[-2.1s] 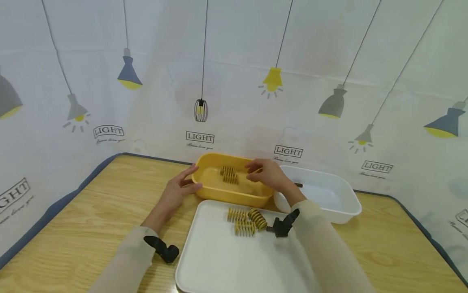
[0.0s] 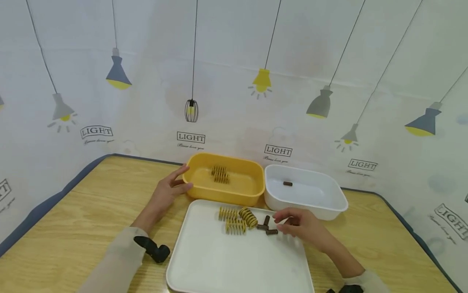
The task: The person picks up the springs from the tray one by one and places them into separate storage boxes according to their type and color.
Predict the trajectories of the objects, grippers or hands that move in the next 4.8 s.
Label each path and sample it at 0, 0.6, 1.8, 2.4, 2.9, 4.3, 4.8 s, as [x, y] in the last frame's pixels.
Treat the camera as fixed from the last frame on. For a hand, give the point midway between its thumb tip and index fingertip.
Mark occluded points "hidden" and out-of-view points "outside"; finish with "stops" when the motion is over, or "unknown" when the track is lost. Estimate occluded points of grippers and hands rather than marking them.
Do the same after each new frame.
small brown spring: [272, 232] [272, 232] [272, 234] [273, 235] [276, 227] [289, 194] [289, 186]
right hand: [274, 219] [271, 227] [271, 231] [271, 232] [274, 225] [287, 194] [286, 187]

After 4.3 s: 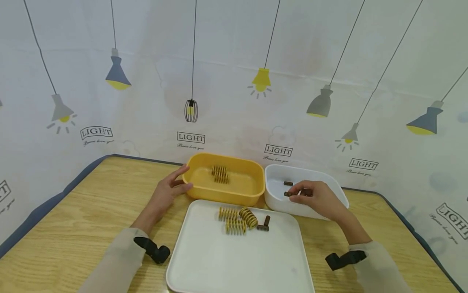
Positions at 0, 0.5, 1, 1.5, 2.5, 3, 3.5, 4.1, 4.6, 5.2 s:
small brown spring: [290, 194] [289, 186] [290, 184] [285, 183] [280, 188] [279, 190] [280, 190] [280, 184] stops
right hand: [287, 194] [287, 187] [287, 184] [282, 184] [278, 189] [278, 190] [278, 190] [284, 180] [274, 204] [266, 222]

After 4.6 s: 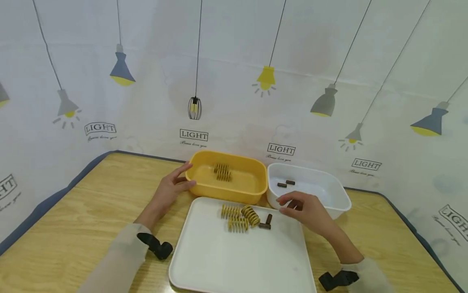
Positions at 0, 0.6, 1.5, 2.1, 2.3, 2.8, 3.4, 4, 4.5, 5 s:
small brown spring: [265, 225] [265, 225] [264, 227] [266, 231] [266, 231] [266, 231] [266, 231] [266, 231] [272, 222] [286, 202]
right hand: [277, 203] [268, 221] [267, 224] [268, 226] [268, 226] [268, 226] [267, 227] [267, 227] [273, 218] [286, 202]

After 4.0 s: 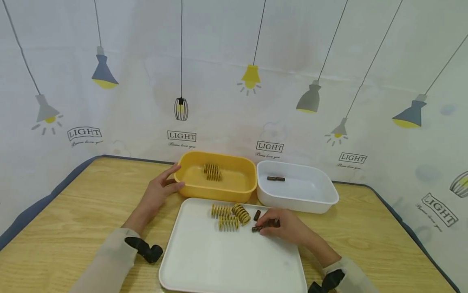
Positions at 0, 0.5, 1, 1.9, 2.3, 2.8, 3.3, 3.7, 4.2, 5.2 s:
small brown spring: [257, 229] [262, 219] [276, 199] [283, 185] [286, 186] [283, 186] [280, 188] stops
right hand: [257, 224] [263, 216] [275, 198] [281, 184] [283, 184] [281, 185] [278, 187] [278, 187] [279, 186] [281, 179]

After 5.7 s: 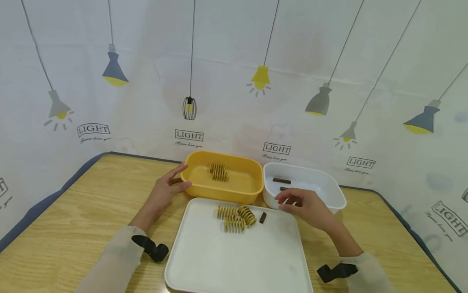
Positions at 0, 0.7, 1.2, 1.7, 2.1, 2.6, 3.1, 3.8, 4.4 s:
small brown spring: [263, 217] [263, 219] [266, 224] [266, 226] [266, 227] [266, 226] [268, 223] [285, 207] [300, 192]
right hand: [276, 201] [264, 216] [265, 220] [266, 223] [266, 223] [266, 223] [268, 220] [284, 205] [298, 192]

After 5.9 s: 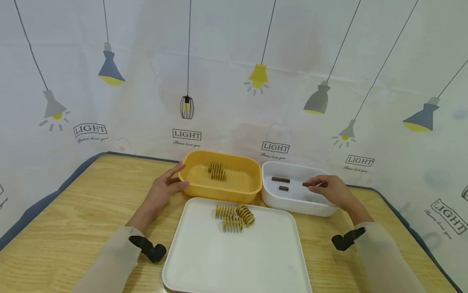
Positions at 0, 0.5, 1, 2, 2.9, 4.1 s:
small brown spring: [308, 185] [304, 185] [302, 185] [299, 190] [299, 191] hidden
right hand: [304, 184] [301, 184] [299, 185] [297, 190] [302, 179] [276, 195]

